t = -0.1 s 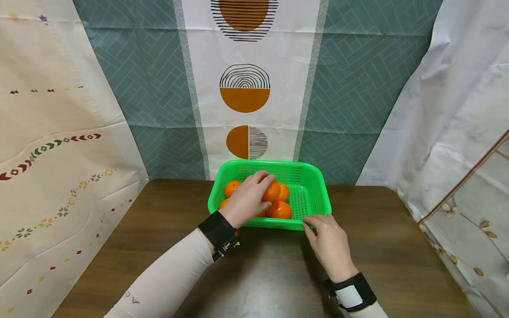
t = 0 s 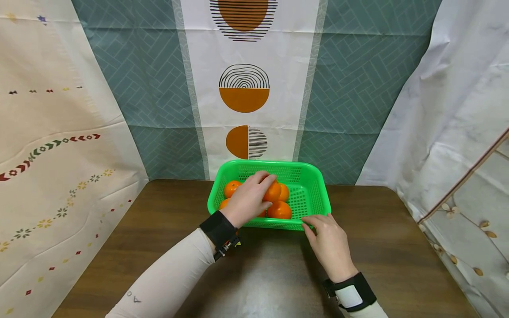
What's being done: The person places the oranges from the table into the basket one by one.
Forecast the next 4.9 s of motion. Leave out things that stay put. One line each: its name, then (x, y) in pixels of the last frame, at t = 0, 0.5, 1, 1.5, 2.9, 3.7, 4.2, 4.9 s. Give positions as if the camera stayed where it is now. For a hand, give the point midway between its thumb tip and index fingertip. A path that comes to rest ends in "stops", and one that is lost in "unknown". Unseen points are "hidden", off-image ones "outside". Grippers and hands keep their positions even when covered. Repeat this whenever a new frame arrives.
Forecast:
orange: (270, 190) (278, 192) (291, 194) (304, 200) (306, 210) stops
left hand: (272, 190) (280, 190) (292, 194) (306, 199) (308, 209) (308, 211) (309, 211) (309, 198)
right hand: (301, 223) (301, 224) (304, 224) (311, 225) stops

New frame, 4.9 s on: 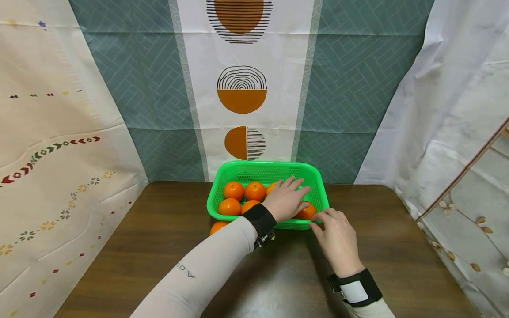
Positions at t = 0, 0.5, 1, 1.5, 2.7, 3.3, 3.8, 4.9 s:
left hand: (307, 197) (298, 196) (287, 197) (281, 200) (250, 214) (236, 230) (231, 237) (228, 240)

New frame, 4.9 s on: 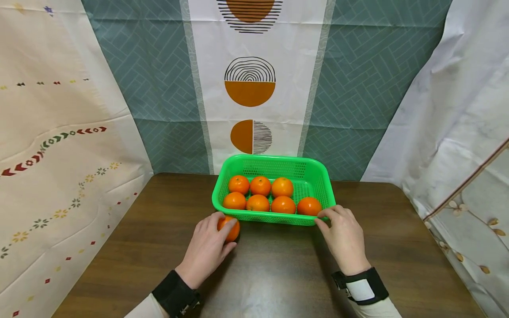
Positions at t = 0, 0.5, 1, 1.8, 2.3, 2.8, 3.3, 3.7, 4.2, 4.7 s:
orange: (228, 229) (228, 229) (228, 230) (230, 232) (233, 229) (236, 222) (240, 207) (243, 198) (254, 190) (267, 181)
left hand: (233, 235) (232, 235) (232, 235) (234, 237) (237, 236) (239, 228) (244, 213) (246, 202) (257, 194) (269, 185)

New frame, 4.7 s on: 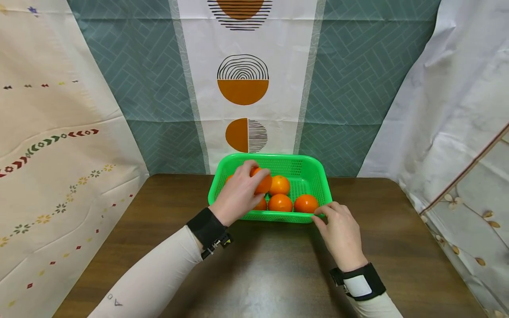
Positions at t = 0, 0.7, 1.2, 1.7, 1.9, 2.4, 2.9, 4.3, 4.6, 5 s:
orange: (260, 180) (282, 174) (299, 173) (307, 177) (307, 178) (308, 181) (309, 184) (306, 187) stops
left hand: (264, 183) (286, 176) (304, 174) (312, 178) (312, 179) (314, 180) (315, 183) (310, 181) (305, 179) (292, 178)

